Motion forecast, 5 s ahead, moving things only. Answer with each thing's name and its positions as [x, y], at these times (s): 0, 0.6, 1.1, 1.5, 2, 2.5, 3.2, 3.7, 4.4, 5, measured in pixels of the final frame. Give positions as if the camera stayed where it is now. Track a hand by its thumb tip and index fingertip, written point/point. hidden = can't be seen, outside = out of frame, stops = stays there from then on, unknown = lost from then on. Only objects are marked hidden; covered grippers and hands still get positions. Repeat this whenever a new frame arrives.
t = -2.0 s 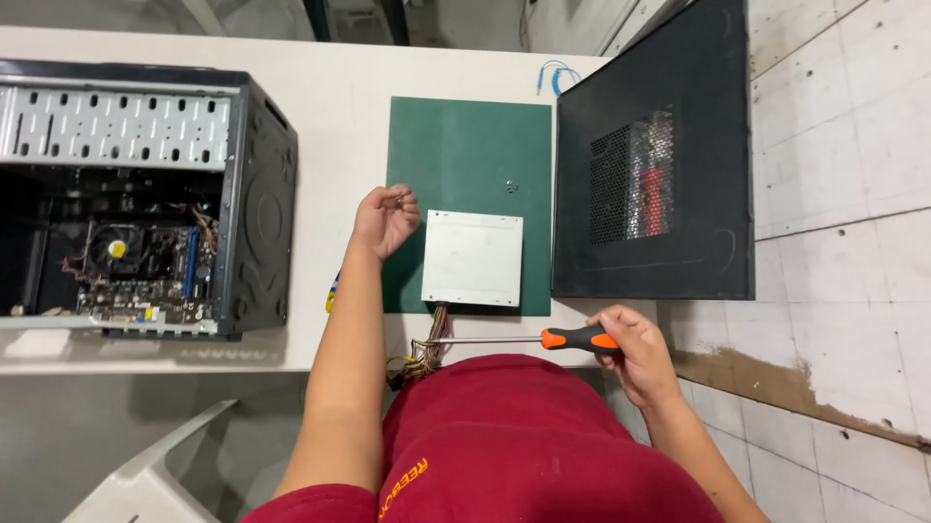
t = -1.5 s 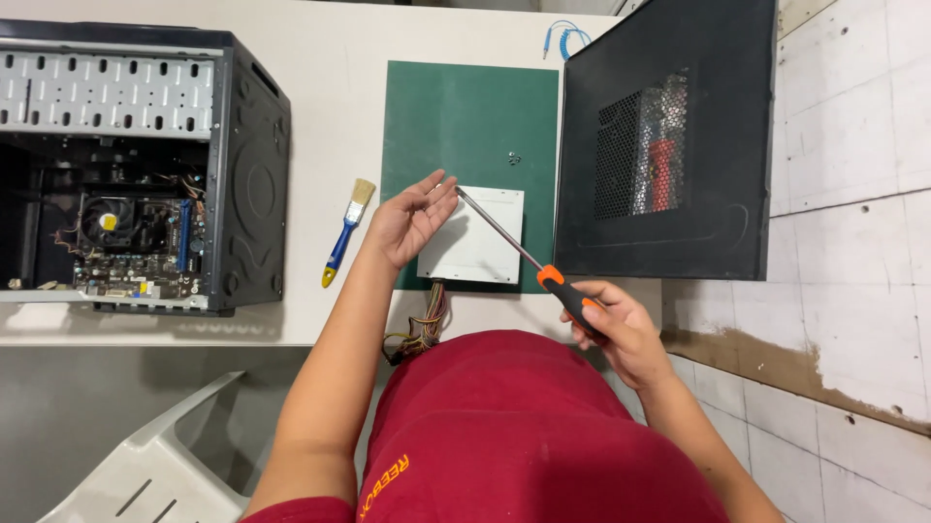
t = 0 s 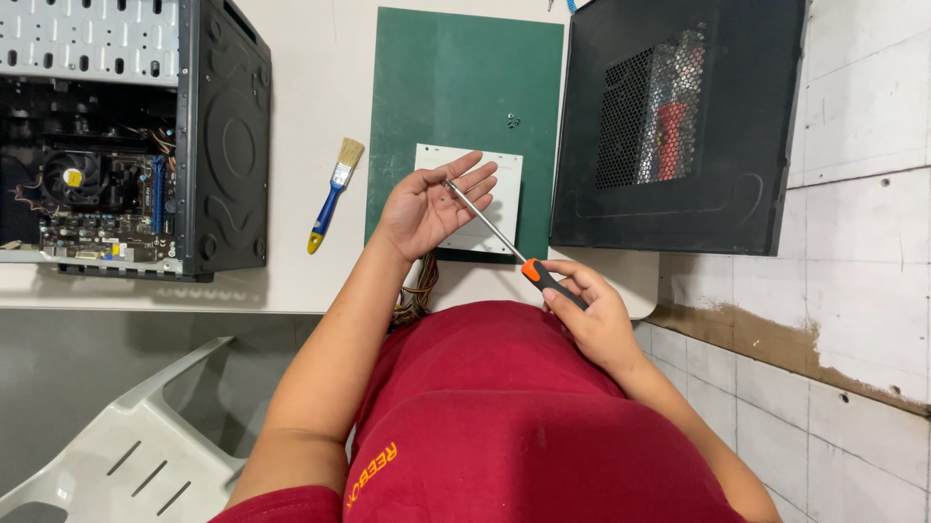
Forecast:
orange and black screwdriver: [528, 266] [533, 258] [534, 265] [533, 270] [522, 226] [487, 151] [471, 141] [440, 127] [413, 110] [421, 102]
small metal screw: [447, 180] [459, 172] [454, 182] [454, 201] [437, 170] [416, 145] [408, 150] [399, 149] [404, 151] [406, 149]
left hand: [441, 173]/[478, 156] [452, 168]/[469, 169] [451, 173]/[461, 180] [452, 193]/[454, 199] [411, 168]/[426, 179] [454, 188]/[442, 171] [454, 185]/[445, 171] [453, 190]/[447, 170] [453, 191]/[449, 172] [448, 198]/[448, 171]
right hand: [548, 292]/[541, 263] [553, 288]/[550, 258] [555, 294]/[551, 264] [553, 300]/[551, 269] [553, 269]/[555, 240] [516, 156]/[524, 136] [497, 135]/[503, 116] [471, 134]/[462, 100] [404, 89]/[426, 71] [450, 93]/[400, 55]

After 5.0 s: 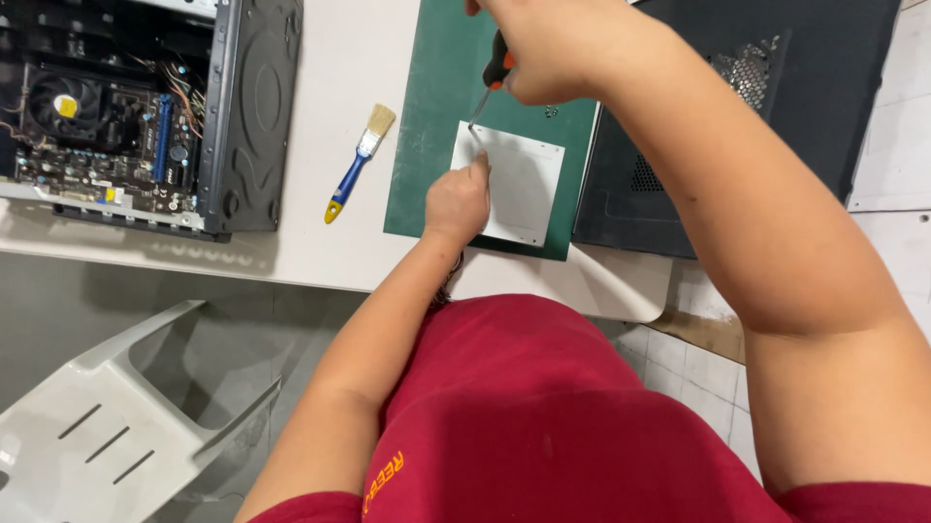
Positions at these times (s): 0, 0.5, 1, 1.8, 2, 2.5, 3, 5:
orange and black screwdriver: [495, 78] [483, 77] [483, 94] [506, 66] [505, 68] [499, 78] [503, 81] [516, 80]
left hand: [476, 182]/[480, 154] [483, 177]/[480, 155] [483, 175]/[480, 153] [443, 152]/[458, 139] [430, 131]/[450, 124] [473, 124]/[482, 125] [485, 135]/[479, 117] [517, 84]/[489, 109]
right hand: [531, 73]/[480, 23] [503, 65]/[518, 58] [469, 58]/[503, 83] [546, 46]/[519, 27] [558, 43]/[519, 30] [532, 66]/[532, 59] [544, 69]/[533, 51] [517, 63]/[553, 81]

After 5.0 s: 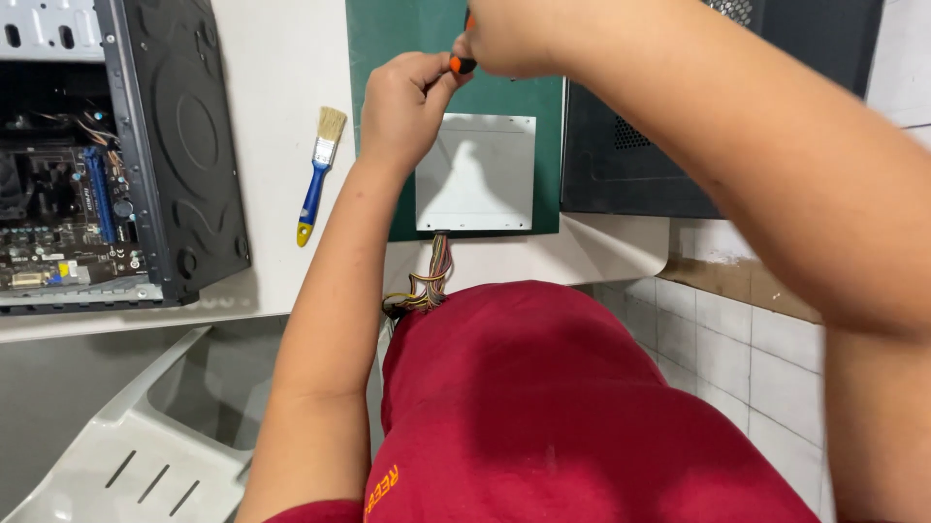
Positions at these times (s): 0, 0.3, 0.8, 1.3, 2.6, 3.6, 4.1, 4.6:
orange and black screwdriver: [460, 64] [471, 91] [496, 96] [474, 72] [525, 91] [471, 70] [435, 61] [416, 67]
small metal screw: hidden [421, 125] [412, 120] [399, 113] [432, 120] hidden hidden hidden
left hand: [461, 69]/[436, 103] [437, 147]/[409, 132] [433, 150]/[421, 134] [437, 156]/[422, 137] [439, 151]/[424, 132] [443, 113]/[450, 124] [439, 74]/[442, 88] [423, 84]/[426, 96]
right hand: [457, 44]/[501, 57] [514, 55]/[523, 63] [525, 98]/[579, 89] [510, 60]/[511, 42] [530, 81]/[571, 94] [499, 40]/outside [453, 37]/[457, 19] [434, 56]/[436, 40]

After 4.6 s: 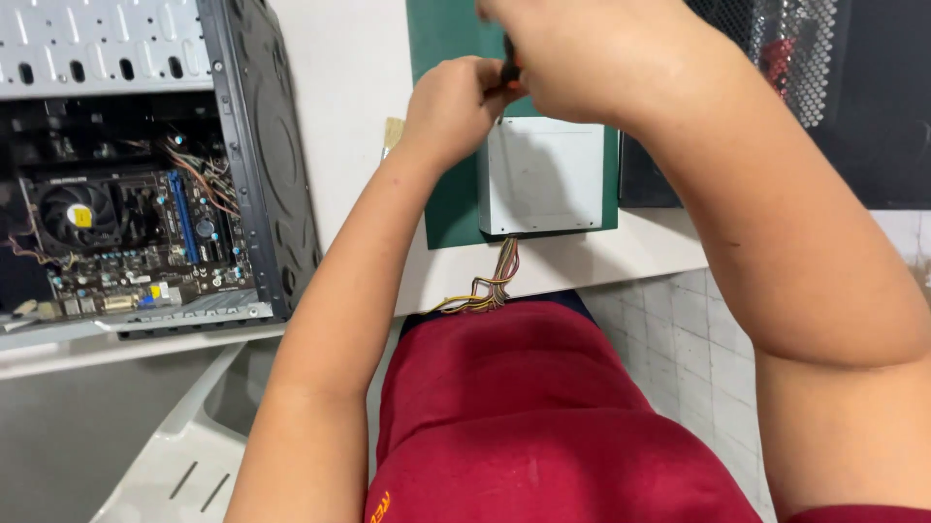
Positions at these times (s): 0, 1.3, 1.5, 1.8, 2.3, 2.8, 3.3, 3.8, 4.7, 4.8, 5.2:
orange and black screwdriver: [512, 78] [524, 84] [526, 85] [539, 97] [670, 218] [694, 237] [713, 231] [724, 231] [748, 255] [740, 256] [705, 233]
small metal screw: hidden hidden hidden hidden [480, 190] [530, 196] [548, 176] [551, 179] [650, 245] [645, 247] hidden
left hand: [511, 93]/[511, 105] [499, 105]/[491, 116] [514, 86]/[508, 80] [428, 145]/[433, 116] [483, 189]/[484, 140] [532, 193]/[536, 148] [543, 179]/[543, 132] [549, 178]/[555, 132] [577, 218]/[584, 209] [598, 225]/[603, 218] [633, 233]/[640, 223]
right hand: [542, 68]/[545, 52] [569, 79]/[561, 67] [560, 47]/[564, 58] [568, 72]/[582, 51] [728, 236]/[735, 201] [744, 258]/[752, 233] [751, 257]/[769, 232] [761, 254]/[779, 227] [792, 265]/[802, 241] [782, 262]/[791, 240] [762, 237]/[772, 218]

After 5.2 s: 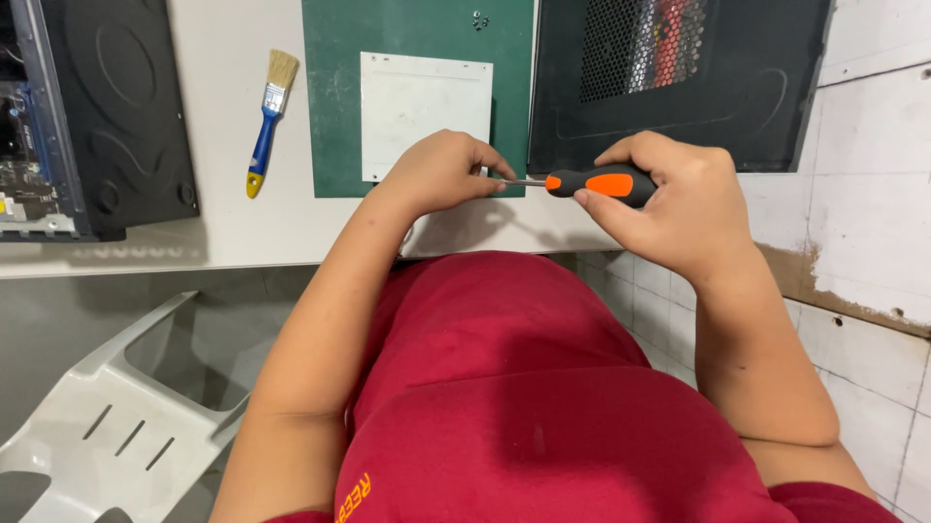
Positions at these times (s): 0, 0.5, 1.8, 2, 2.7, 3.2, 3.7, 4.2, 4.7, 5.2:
orange and black screwdriver: [556, 183] [550, 172] [494, 147] [485, 160] hidden hidden hidden hidden hidden [511, 153]
left hand: [497, 184]/[509, 174] [498, 182]/[508, 173] [483, 176]/[484, 175] [478, 173]/[461, 184] [462, 172]/[452, 175] [446, 172]/[420, 176] [465, 148]/[433, 179] [445, 138]/[421, 180] [455, 177]/[437, 180] [490, 162]/[499, 161]
right hand: [591, 184]/[603, 163] [584, 172]/[598, 147] [483, 150]/[514, 131] [520, 164]/[501, 136] [499, 152]/[498, 130] [485, 139]/[480, 120] [492, 135]/[474, 135] [473, 126]/[487, 134] [505, 144]/[504, 130] [538, 156]/[537, 126]

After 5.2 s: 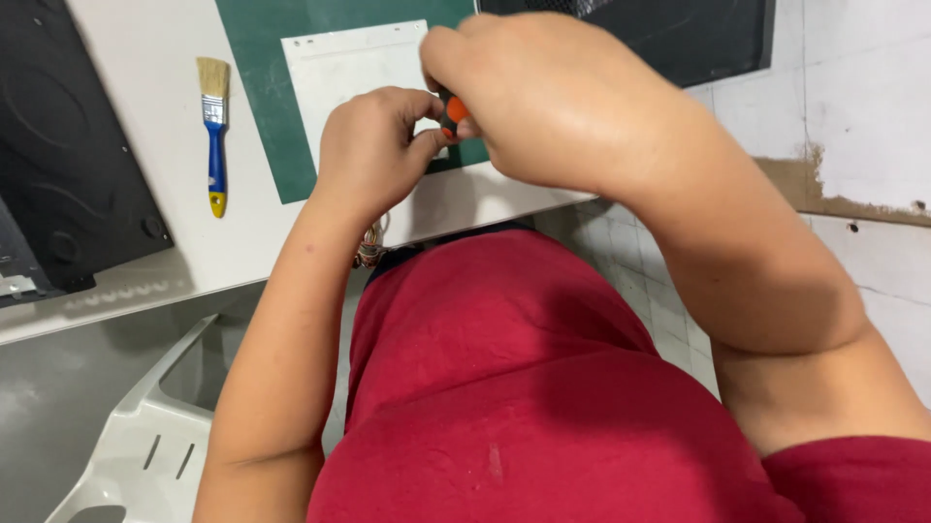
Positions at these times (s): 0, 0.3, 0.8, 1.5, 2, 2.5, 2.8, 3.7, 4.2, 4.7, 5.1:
orange and black screwdriver: [451, 123] [463, 117] [463, 118] [462, 126] [456, 114] [471, 119] [475, 127] [475, 126] [455, 128] stops
left hand: [435, 138]/[446, 134] [470, 132]/[466, 128] [477, 137]/[475, 114] [478, 147]/[477, 128] [480, 139]/[476, 108] [488, 143]/[486, 119] [500, 155]/[484, 121] [486, 135]/[494, 114] [480, 140]/[475, 123] [483, 146]/[482, 118] [480, 142]/[478, 111]
right hand: [475, 123]/[466, 89] [468, 110]/[473, 72] [491, 106]/[489, 69] [490, 128]/[494, 88] [480, 76]/[518, 83] [474, 130]/[485, 77] [466, 123]/[510, 113] [483, 125]/[506, 93] [475, 123]/[523, 111] [493, 134]/[495, 101] [461, 138]/[489, 84]

